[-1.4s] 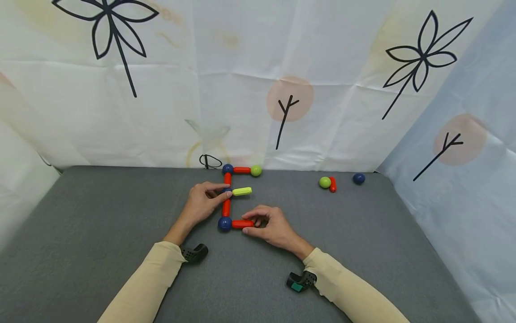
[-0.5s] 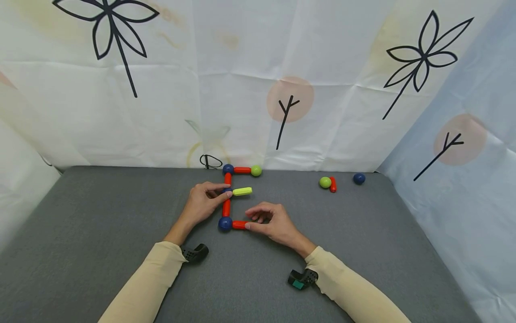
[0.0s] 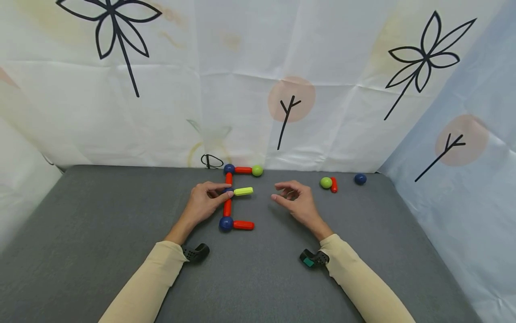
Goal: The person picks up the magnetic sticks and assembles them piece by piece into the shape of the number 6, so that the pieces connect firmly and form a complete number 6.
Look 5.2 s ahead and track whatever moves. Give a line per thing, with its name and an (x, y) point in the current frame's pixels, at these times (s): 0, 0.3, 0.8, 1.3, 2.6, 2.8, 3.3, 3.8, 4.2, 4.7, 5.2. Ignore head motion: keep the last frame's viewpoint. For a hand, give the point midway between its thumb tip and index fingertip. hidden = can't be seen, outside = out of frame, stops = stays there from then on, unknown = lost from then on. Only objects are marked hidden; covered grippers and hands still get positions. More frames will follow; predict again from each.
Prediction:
green magnetic ball: (326, 183) (326, 183) (326, 183) (327, 182) (326, 178) (320, 176) (300, 170) (274, 175) (265, 183) (261, 187) (260, 189)
right hand: (273, 193) (302, 177) (324, 174) (323, 179) (323, 175) (317, 174) (295, 169) (269, 176) (259, 183) (255, 189) (253, 190)

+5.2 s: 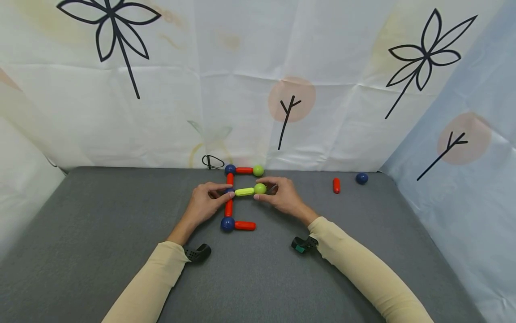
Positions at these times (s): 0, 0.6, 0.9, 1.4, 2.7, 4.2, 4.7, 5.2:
red magnetic stick: (336, 186) (336, 186) (336, 186) (336, 186) (336, 186) (337, 185) (332, 181) (316, 178)
right hand: (254, 190) (255, 195) (254, 195) (254, 195) (265, 189) (332, 183) (331, 178) (315, 174)

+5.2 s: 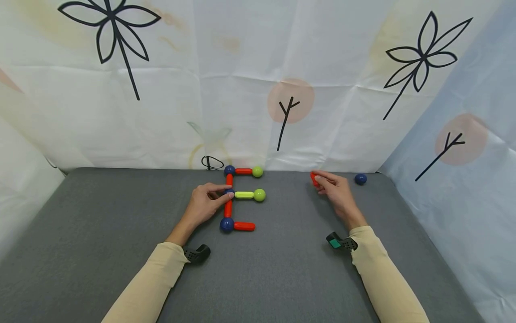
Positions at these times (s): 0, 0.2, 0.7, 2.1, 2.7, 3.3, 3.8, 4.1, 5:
red magnetic stick: (314, 179) (306, 179) (278, 192) (261, 203) (262, 201) (262, 201) (261, 208) stops
right hand: (314, 174) (305, 176) (275, 192) (260, 201) (260, 203) (260, 198) stops

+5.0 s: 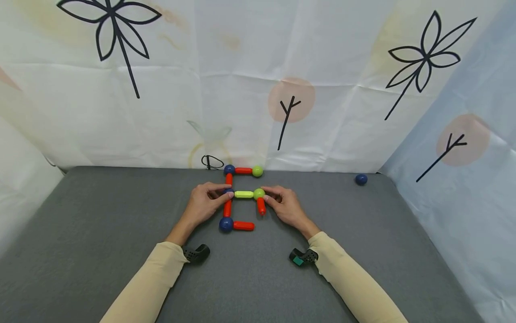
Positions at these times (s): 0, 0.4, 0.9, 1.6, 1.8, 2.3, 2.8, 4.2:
left hand: (230, 192) (229, 194) (232, 222) stops
right hand: (261, 194) (260, 194) (260, 194) (261, 193) (261, 194) (261, 193) (261, 193) (331, 166)

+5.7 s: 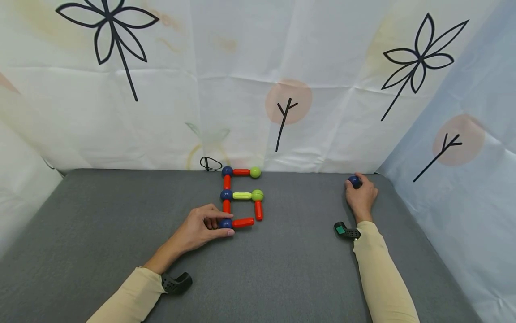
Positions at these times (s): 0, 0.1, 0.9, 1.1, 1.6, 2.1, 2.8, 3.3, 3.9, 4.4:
blue magnetic ball: (355, 181) (355, 181) (334, 169) (324, 168) (289, 187) (268, 210) (261, 221) (261, 224) stops
right hand: (354, 177) (353, 177) (331, 166) (320, 167) (285, 186) (263, 212) (255, 223) (255, 228) (264, 208) (259, 194)

